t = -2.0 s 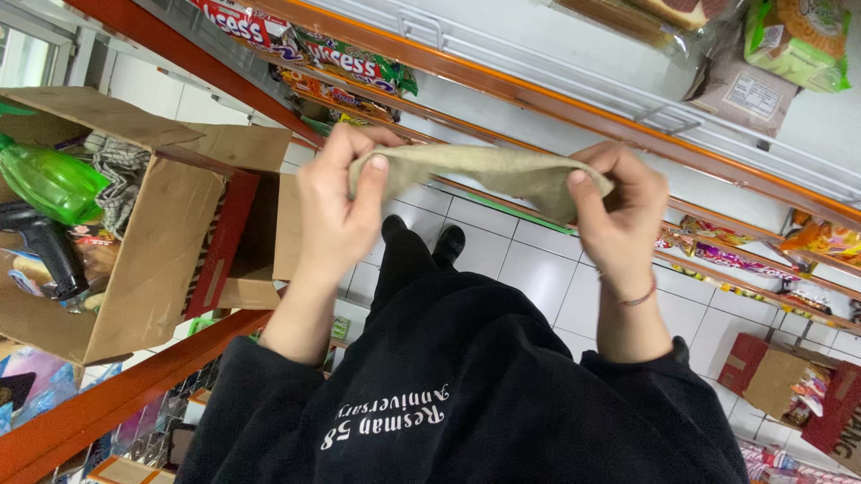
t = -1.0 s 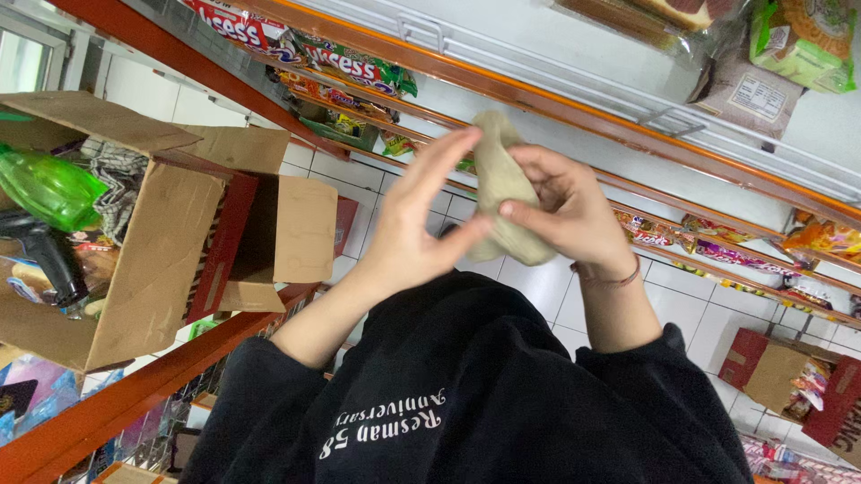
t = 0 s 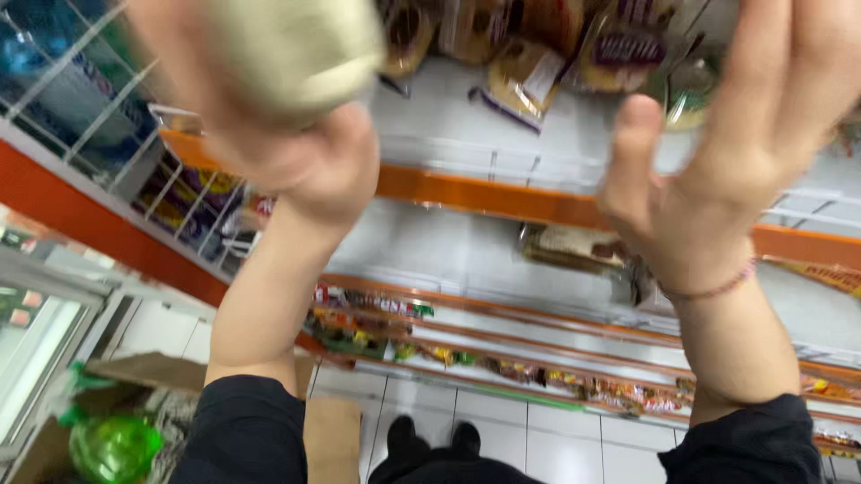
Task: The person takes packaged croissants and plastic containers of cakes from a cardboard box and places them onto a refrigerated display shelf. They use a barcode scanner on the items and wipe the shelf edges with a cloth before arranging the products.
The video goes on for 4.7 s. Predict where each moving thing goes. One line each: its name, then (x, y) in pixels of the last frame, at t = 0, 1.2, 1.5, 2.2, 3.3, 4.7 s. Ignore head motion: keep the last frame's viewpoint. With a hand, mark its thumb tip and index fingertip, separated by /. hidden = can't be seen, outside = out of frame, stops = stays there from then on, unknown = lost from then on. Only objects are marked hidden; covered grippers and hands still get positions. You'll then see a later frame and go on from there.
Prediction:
olive green cleaning cloth: (293, 47) outside outside outside outside outside
left hand: (331, 68)/outside (487, 21)/outside outside outside outside outside
right hand: (638, 108)/outside (495, 92)/outside (498, 89)/outside (536, 96)/outside outside outside

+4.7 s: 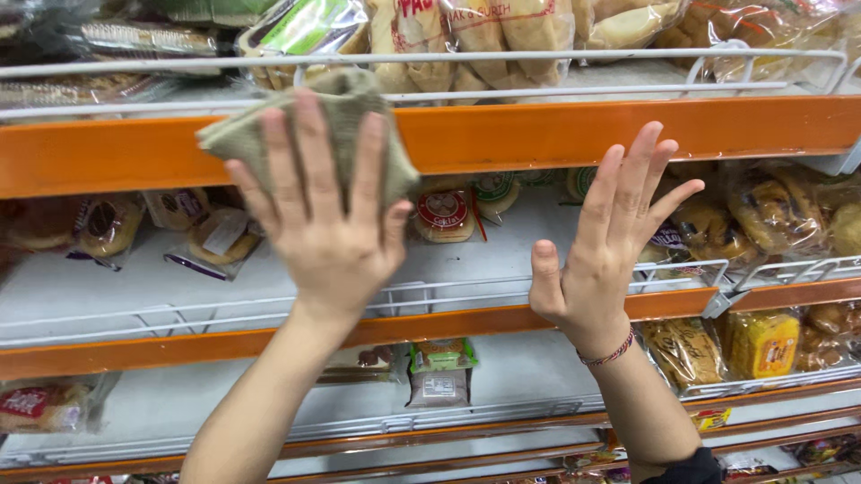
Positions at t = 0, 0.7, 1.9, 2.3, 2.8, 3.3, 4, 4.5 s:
olive green cleaning cloth: (316, 145) (535, 152) (561, 90) (616, 139) (655, 121) (287, 163) (277, 192) outside
left hand: (409, 194)/(375, 113) (588, 199)/(606, 138) (582, 135)/(617, 58) (607, 170)/(665, 138) (667, 157)/(724, 107) (325, 195)/(339, 133) (287, 254)/(322, 202) outside
right hand: (545, 228)/(621, 143) (619, 235)/(702, 153) (716, 238)/(786, 159) (716, 238)/(775, 163) (696, 238)/(758, 155) (583, 249)/(643, 162) (310, 311)/(360, 211) (153, 264)/(211, 168)

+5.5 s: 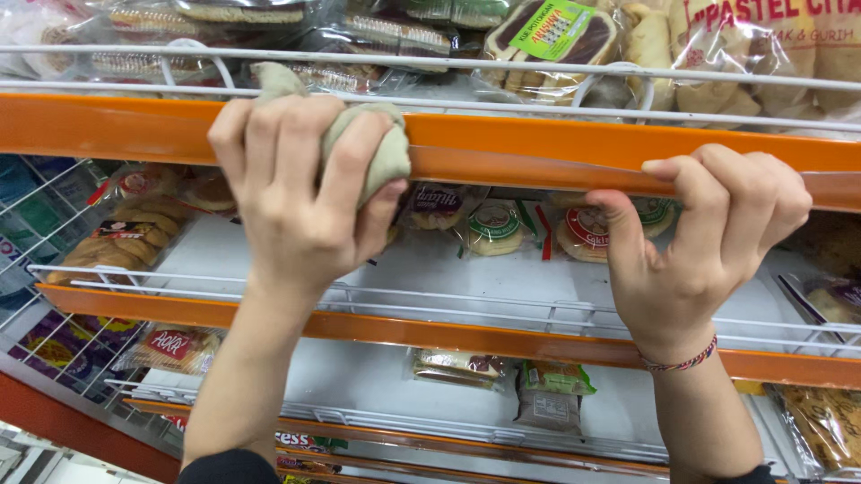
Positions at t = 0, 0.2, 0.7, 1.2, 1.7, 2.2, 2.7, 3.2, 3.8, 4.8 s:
olive green cleaning cloth: (343, 134) (487, 149) (382, 159) (633, 143) (838, 134) outside (743, 149) (392, 168) (308, 177) (177, 201)
left hand: (404, 172)/(379, 111) (556, 215)/(547, 146) (451, 196)/(425, 132) (674, 200)/(698, 116) outside outside (713, 202)/(781, 176) (430, 196)/(439, 140) (349, 206)/(362, 165) (230, 217)/(224, 183)
right hand: (595, 200)/(660, 177) (601, 203)/(662, 180) (589, 208)/(647, 178) (682, 211)/(761, 177) outside outside (843, 251)/outside (649, 254)/(682, 190) (382, 262)/(392, 189) (264, 268)/(267, 190)

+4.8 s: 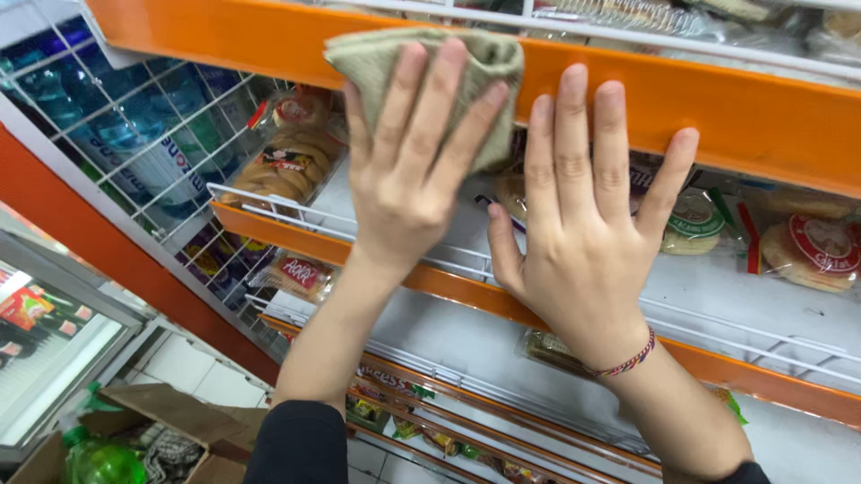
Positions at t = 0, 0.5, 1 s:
olive green cleaning cloth: (428, 91) (156, 57) (187, 10)
left hand: (476, 126)/(498, 80) (187, 97)/(175, 27) (214, 81)/outside
right hand: (502, 201)/(545, 102) (414, 150)/(416, 76) (282, 116)/(249, 43)

